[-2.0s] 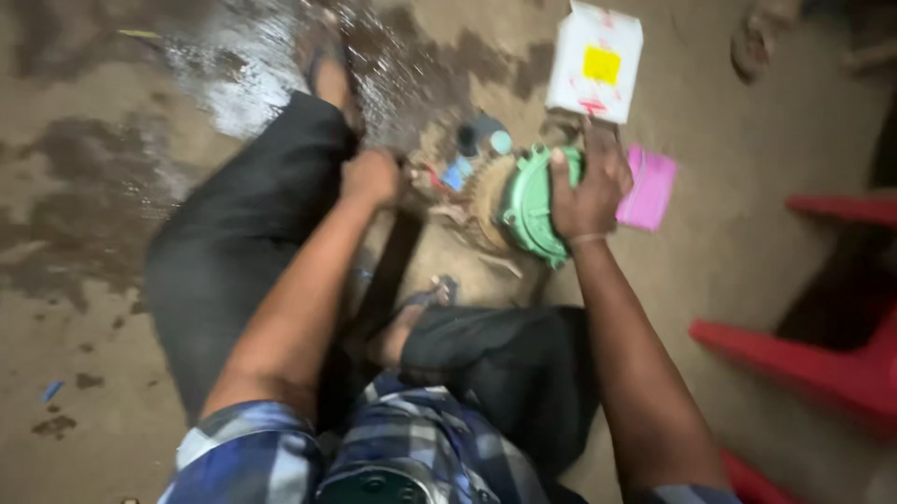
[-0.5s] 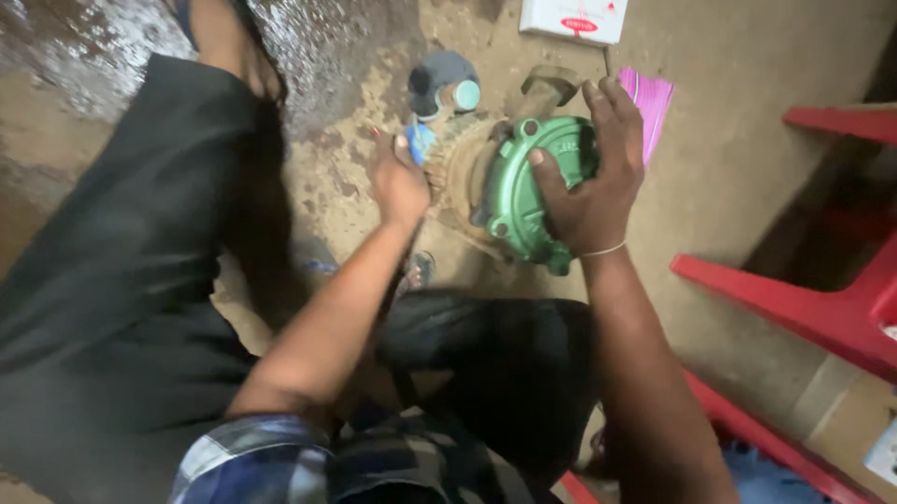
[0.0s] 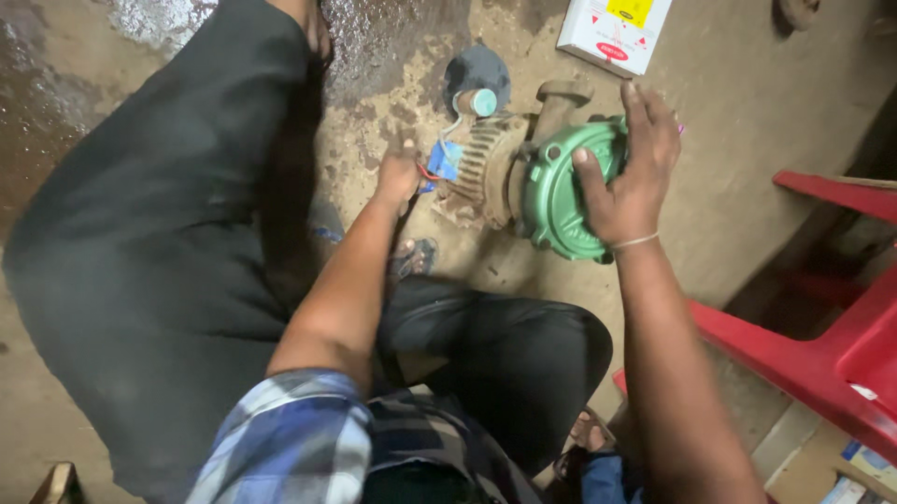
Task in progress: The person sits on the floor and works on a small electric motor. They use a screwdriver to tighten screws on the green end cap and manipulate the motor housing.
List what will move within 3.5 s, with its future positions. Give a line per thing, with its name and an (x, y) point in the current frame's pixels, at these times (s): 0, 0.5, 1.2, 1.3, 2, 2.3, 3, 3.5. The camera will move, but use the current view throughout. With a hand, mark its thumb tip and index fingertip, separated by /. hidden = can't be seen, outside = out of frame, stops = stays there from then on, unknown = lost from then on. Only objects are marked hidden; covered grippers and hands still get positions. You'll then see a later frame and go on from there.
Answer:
left hand: (418, 127)/(424, 149) (404, 115)/(395, 93) (407, 142)/(429, 145) (404, 130)/(422, 136) (440, 121)/(452, 120) (433, 137)/(449, 143) (419, 135)/(432, 132) (461, 167)/(441, 159)

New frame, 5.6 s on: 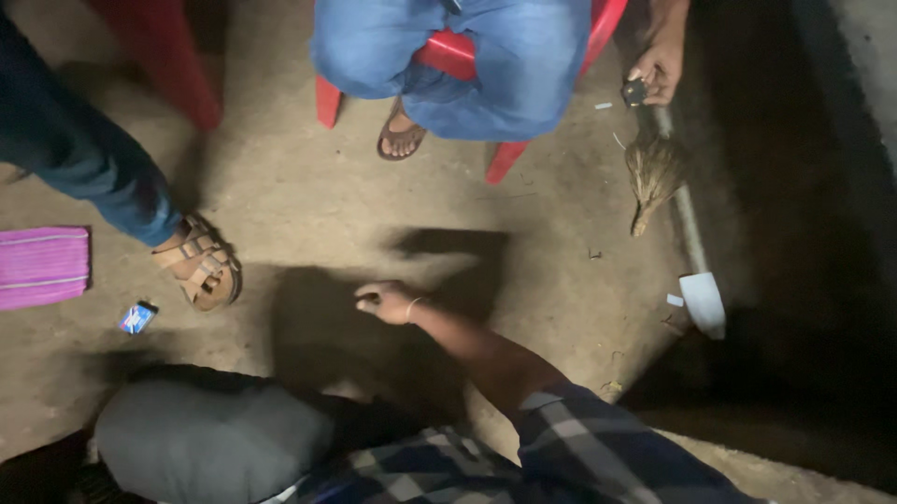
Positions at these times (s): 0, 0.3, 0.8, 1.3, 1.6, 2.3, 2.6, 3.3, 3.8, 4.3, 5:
left hand: (185, 456)/(152, 464) outside outside outside outside outside outside outside outside outside outside
right hand: (354, 307)/(353, 294) (261, 328)/(253, 313) outside outside outside outside outside outside outside outside outside

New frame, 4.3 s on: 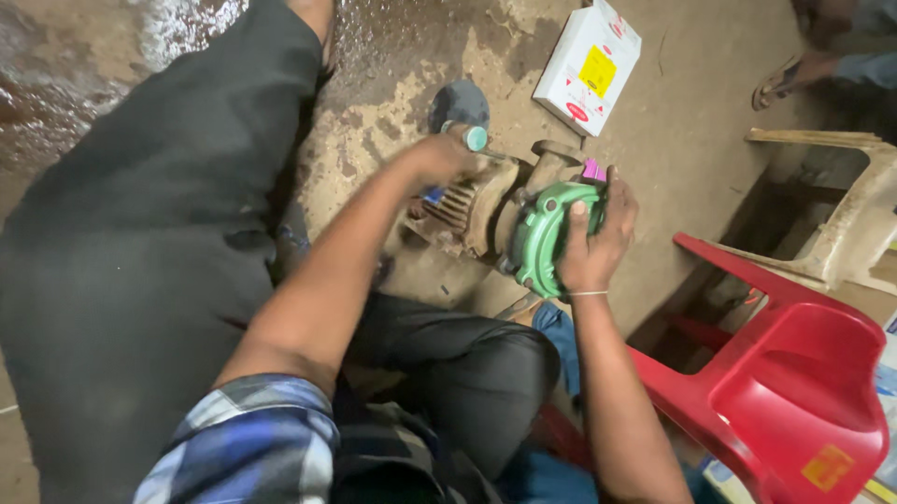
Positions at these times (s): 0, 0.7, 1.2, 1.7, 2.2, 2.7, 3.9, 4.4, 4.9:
left hand: (477, 153)/(473, 150) (451, 151)/(449, 151) (462, 133)/(450, 130) (441, 159)/(449, 154) (425, 150)/(424, 142) (413, 153)/(427, 149) (429, 145)/(432, 137) (435, 140)/(434, 141) (440, 142)/(431, 144)
right hand: (575, 203)/(612, 174) (576, 205)/(612, 176) (570, 203)/(604, 176) (550, 204)/(590, 176) (543, 202)/(583, 173) (543, 200)/(583, 172) (544, 200)/(579, 174) stops

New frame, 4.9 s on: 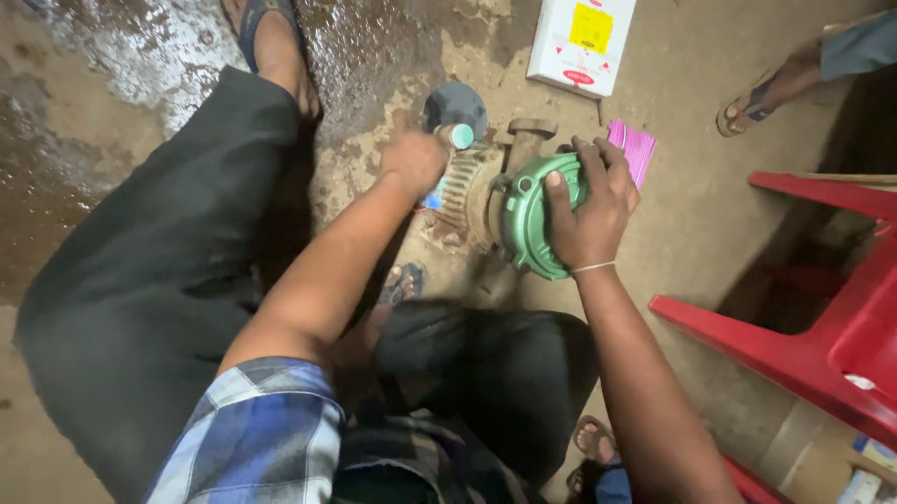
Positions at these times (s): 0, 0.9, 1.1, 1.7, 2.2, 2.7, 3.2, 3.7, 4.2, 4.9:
left hand: (442, 145)/(438, 149) (431, 227)/(447, 215) (443, 192)/(445, 186) (446, 172)/(444, 171) (403, 212)/(402, 208) (438, 204)/(442, 200) (441, 219)/(454, 206) (434, 224)/(448, 209) (427, 231)/(454, 217) (434, 220)/(445, 216)
right hand: (550, 177)/(578, 144) (556, 165)/(580, 137) (556, 162)/(579, 135) stops

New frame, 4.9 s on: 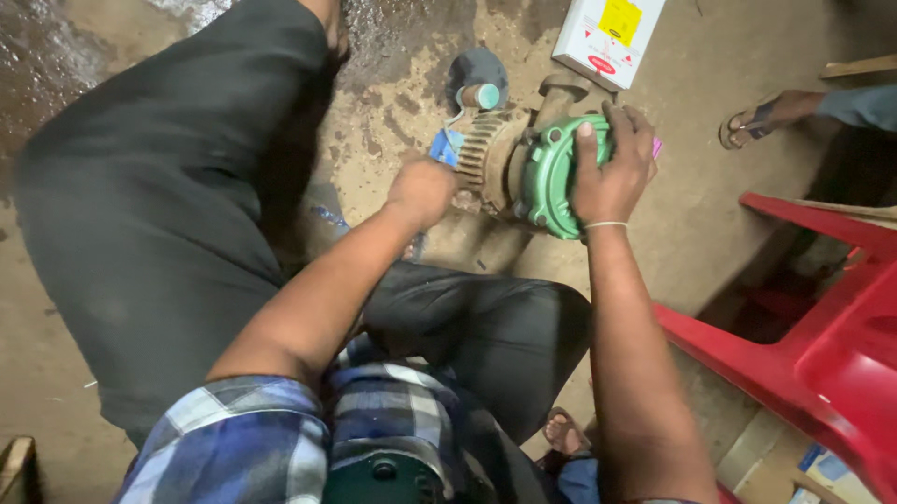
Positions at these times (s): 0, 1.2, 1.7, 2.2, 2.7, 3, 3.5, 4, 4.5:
small screwdriver: hidden (425, 196) (423, 194) hidden hidden hidden (454, 194) hidden hidden
left hand: (446, 181)/(456, 180) (438, 195)/(446, 178) (434, 189)/(437, 176) (445, 186)/(441, 185) (448, 197)/(456, 191) (451, 196)/(456, 190) (459, 199)/(464, 192) (417, 192)/(415, 196) (422, 198)/(422, 199)
right hand: (583, 127)/(606, 107) (581, 137)/(606, 115) (581, 137)/(607, 114) (582, 140)/(608, 116) (580, 139)/(606, 116) (579, 138)/(605, 114) (576, 136)/(602, 113) (572, 142)/(601, 116) (565, 143)/(595, 119)

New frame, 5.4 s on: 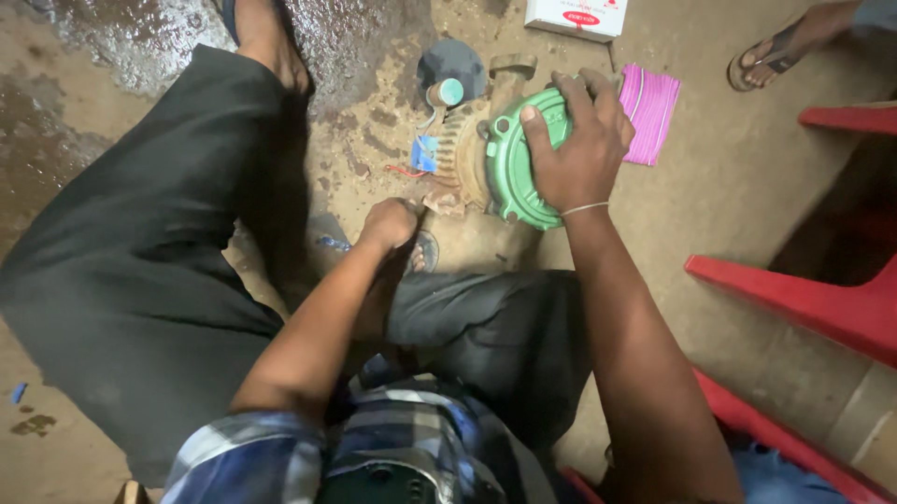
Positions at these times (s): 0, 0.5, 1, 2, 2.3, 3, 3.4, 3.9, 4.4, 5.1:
small screwdriver: (418, 209) (427, 183) (427, 184) (426, 185) (425, 189) (422, 197) hidden hidden hidden hidden
left hand: (425, 202)/(418, 210) (437, 189)/(434, 191) (442, 187)/(442, 183) (438, 193)/(435, 196) (446, 179)/(443, 184) (433, 196)/(430, 193) (444, 180)/(440, 177) (443, 189)/(440, 192) (433, 183)/(436, 180) (438, 190)/(439, 193)
right hand: (527, 116)/(557, 79) (527, 117)/(558, 79) (527, 115)/(557, 79) (528, 116)/(560, 81) (528, 113)/(559, 79) (529, 111)/(559, 75) (530, 112)/(561, 79) (528, 113)/(559, 78) (531, 107)/(562, 73) (547, 109)/(570, 74)

